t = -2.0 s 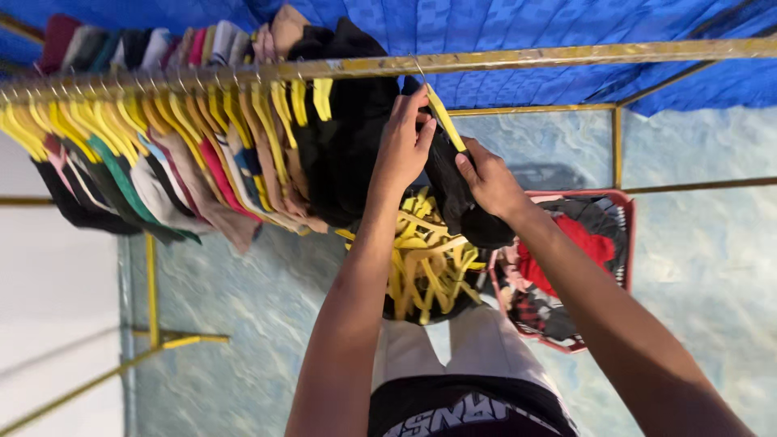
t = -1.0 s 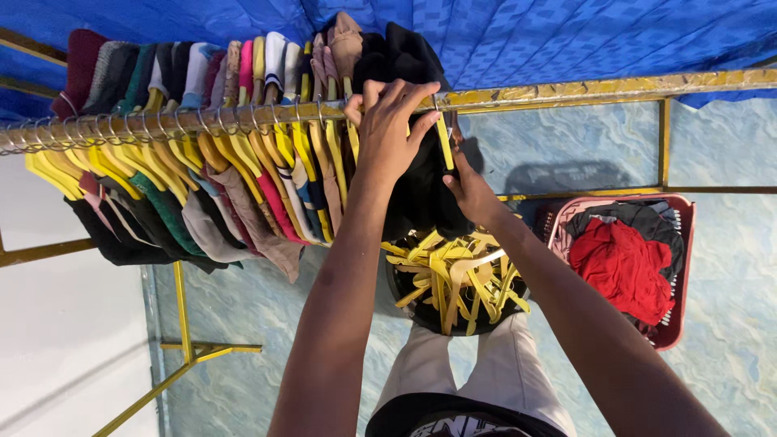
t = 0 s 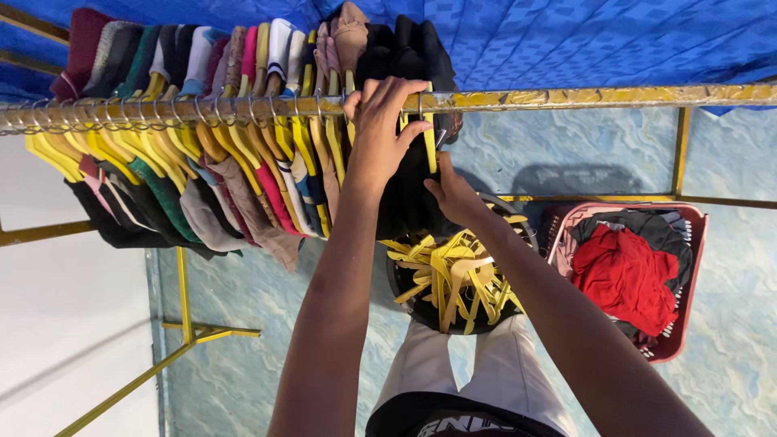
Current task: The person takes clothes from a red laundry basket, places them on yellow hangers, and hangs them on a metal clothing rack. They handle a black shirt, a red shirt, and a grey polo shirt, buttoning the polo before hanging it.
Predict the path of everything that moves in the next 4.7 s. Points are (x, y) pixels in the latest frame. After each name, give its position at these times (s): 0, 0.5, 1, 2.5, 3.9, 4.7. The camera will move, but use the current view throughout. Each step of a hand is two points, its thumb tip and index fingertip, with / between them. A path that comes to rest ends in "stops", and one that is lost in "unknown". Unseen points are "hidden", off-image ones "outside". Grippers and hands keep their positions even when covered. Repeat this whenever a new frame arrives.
black printed shirt: (435, 152) (447, 199) stops
tan wooden hanger: hidden hidden hidden (452, 250) (634, 382) (599, 288)
left hand: (434, 126)/(423, 84) (421, 125)/(420, 82) (427, 133)/(422, 86) (455, 288)/(446, 281) (603, 373)/(614, 359) (578, 302)/(574, 296)
right hand: (426, 181)/(435, 159) (438, 197)/(453, 162) (475, 267)/(483, 242) (479, 258)/(469, 249) (630, 395)/(625, 386) (603, 303)/(605, 291)

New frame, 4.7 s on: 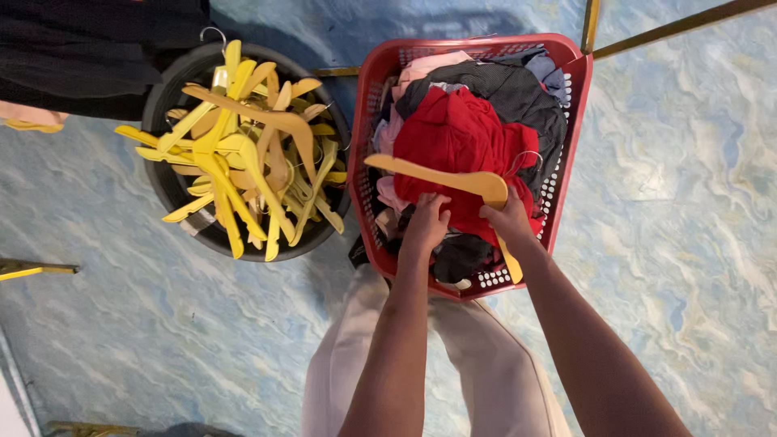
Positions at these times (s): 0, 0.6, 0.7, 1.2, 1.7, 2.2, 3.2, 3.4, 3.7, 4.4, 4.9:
tan wooden hanger: (480, 186) (475, 218) (491, 216) (412, 247) (303, 253) (261, 246) (301, 201) (341, 164) (348, 147) (239, 227) (273, 212)
red shirt with white logo: (459, 152) (468, 171) (466, 183) (373, 264) (242, 265) (242, 277) (252, 212) (273, 218) (284, 228) (206, 231) (227, 212)
left hand: (446, 210)/(445, 200) (397, 214)/(401, 198) (384, 230)/(393, 210) (334, 293)/(332, 254) (226, 282)/(226, 281) (224, 285)/(201, 271) (227, 230)/(216, 216) (231, 245)/(202, 228) (196, 242)/(205, 227) (228, 266)/(183, 226) (233, 262)/(214, 266)
right hand: (481, 210)/(490, 189) (467, 242)/(478, 212) (478, 240)/(494, 207) (412, 277)/(408, 260) (305, 286)/(313, 278) (252, 273)/(268, 261) (299, 234)/(303, 213) (346, 197)/(354, 184) (359, 166)/(364, 114) (245, 229)/(220, 214) (277, 229)/(280, 221)

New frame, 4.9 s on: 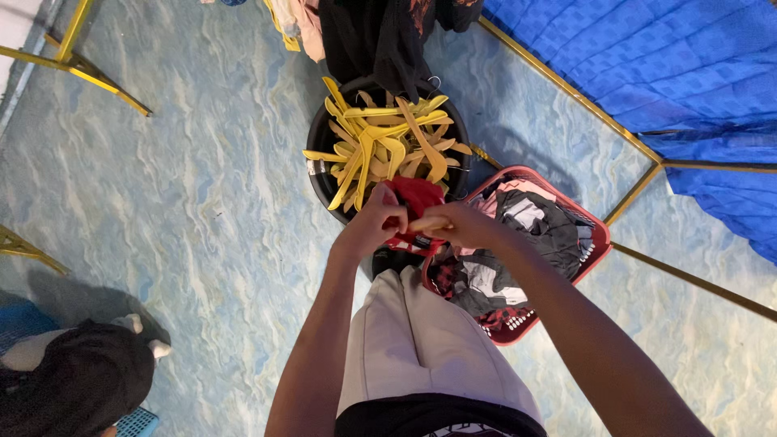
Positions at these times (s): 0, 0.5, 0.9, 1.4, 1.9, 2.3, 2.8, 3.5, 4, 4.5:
tan wooden hanger: (431, 225) (456, 219) (449, 217) (457, 221) (490, 221) (498, 245) (491, 221) (475, 203) (485, 204) (470, 215)
red shirt with white logo: (413, 206) (417, 198) (413, 208) (409, 213) (411, 212) (396, 211) (404, 227) (402, 210) (405, 210) (368, 219)
left hand: (403, 234)/(399, 230) (401, 220)/(398, 192) (402, 213)/(400, 199) (396, 212)/(387, 200) (406, 212)/(402, 203) (429, 241)/(425, 226) (401, 231)/(405, 213) (385, 225)/(393, 206) (387, 223)/(393, 206) (427, 234)/(434, 209)
right hand: (432, 235)/(425, 229) (451, 231)/(440, 218) (438, 230)/(434, 214) (456, 225)/(458, 216) (452, 222)/(453, 198) (435, 242)/(434, 198) (427, 227)/(416, 208) (474, 238)/(487, 213) (490, 209)/(492, 190) (446, 225)/(449, 188)

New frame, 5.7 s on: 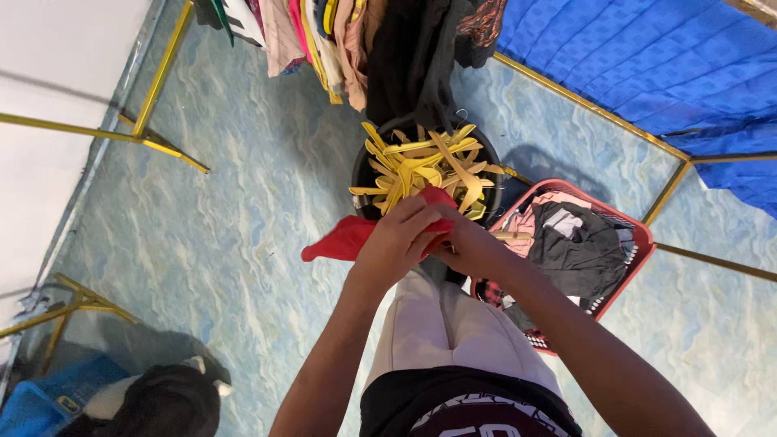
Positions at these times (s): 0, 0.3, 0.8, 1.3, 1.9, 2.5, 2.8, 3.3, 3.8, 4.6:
tan wooden hanger: (467, 237) (434, 229) (408, 210) (434, 218) (466, 210) (462, 210) (451, 211) (444, 214) (448, 209) (452, 211)
red shirt with white logo: (376, 231) (360, 213) (361, 173) (353, 173) (384, 176) (387, 178) (387, 177) (376, 174) (421, 184) (442, 193)
left hand: (437, 232)/(439, 215) (394, 218)/(391, 202) (348, 192)/(346, 178) (415, 211)/(427, 196) (438, 207)/(457, 191) (433, 209)/(450, 192) (442, 209)/(455, 194) (438, 208)/(452, 195) (405, 157)/(400, 134) (433, 199)/(436, 159)
right hand: (432, 256)/(423, 235) (433, 251)/(428, 228) (422, 228)/(431, 220) (431, 231)/(429, 210) (482, 234)/(484, 217) (493, 235)/(500, 225) (457, 237)/(455, 227) (446, 222)/(461, 206) (480, 228)/(491, 213) (453, 228)/(471, 212)

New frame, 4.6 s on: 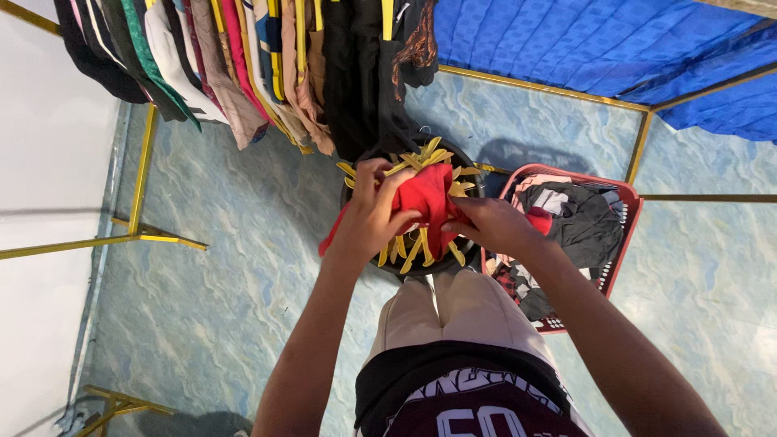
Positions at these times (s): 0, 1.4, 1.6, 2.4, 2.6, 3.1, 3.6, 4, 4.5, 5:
tan wooden hanger: (437, 216) (475, 214) (465, 215) (446, 213) (453, 201) (472, 112) (500, 85) (504, 38) (483, 25) (472, 33)
red shirt with white logo: (422, 204) (429, 207) (417, 212) (400, 222) (430, 218) (483, 146) (483, 137) (480, 108) (471, 106) (458, 96)
left hand: (415, 211)/(404, 176) (419, 236)/(409, 212) (428, 235)/(423, 210) (388, 239)/(385, 208) (427, 217)/(423, 188) (469, 137)/(456, 117) (502, 120)/(487, 96) (464, 43)/(465, 12) outside outside
right hand: (445, 231)/(457, 212) (500, 232)/(500, 213) (493, 233)/(490, 215) (484, 226)/(490, 205) (483, 213)/(489, 196) (453, 214)/(469, 172) (493, 179)/(502, 148) (506, 135)/(517, 97) (488, 121)/(499, 77) (464, 124)/(476, 106)

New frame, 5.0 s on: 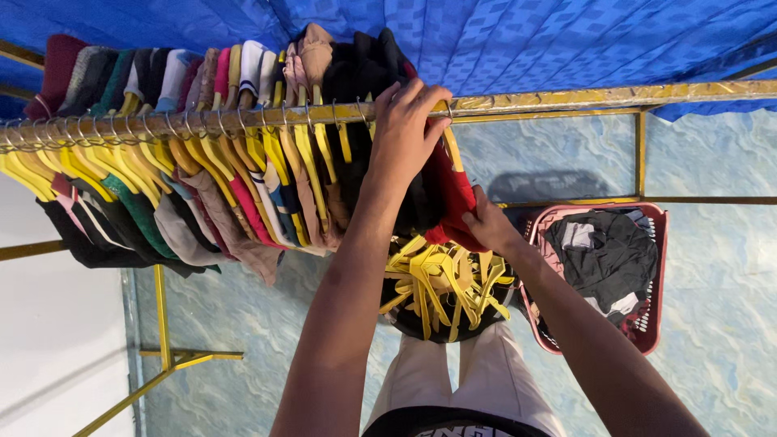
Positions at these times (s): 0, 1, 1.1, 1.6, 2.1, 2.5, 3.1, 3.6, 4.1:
tan wooden hanger: (450, 143) (428, 134) (427, 132) (416, 135) (417, 137) (426, 133) stops
red shirt with white logo: (452, 194) (432, 168) (431, 167) (425, 167) (426, 171) (423, 177) (427, 156) stops
left hand: (449, 120)/(448, 98) (424, 119)/(410, 90) (417, 122)/(402, 86) (414, 121)/(407, 86) (414, 122)/(400, 90) (398, 128)/(393, 79) (445, 308)/(450, 287) (475, 325)/(478, 317) (577, 413)/(586, 402)
right hand: (465, 215)/(472, 194) (432, 201)/(443, 188) (428, 200)/(441, 188) (422, 201)/(435, 189) (419, 207)/(437, 187) (435, 240)/(449, 213) (517, 338)/(528, 319) (557, 359)/(559, 348) (641, 427)/(640, 404)

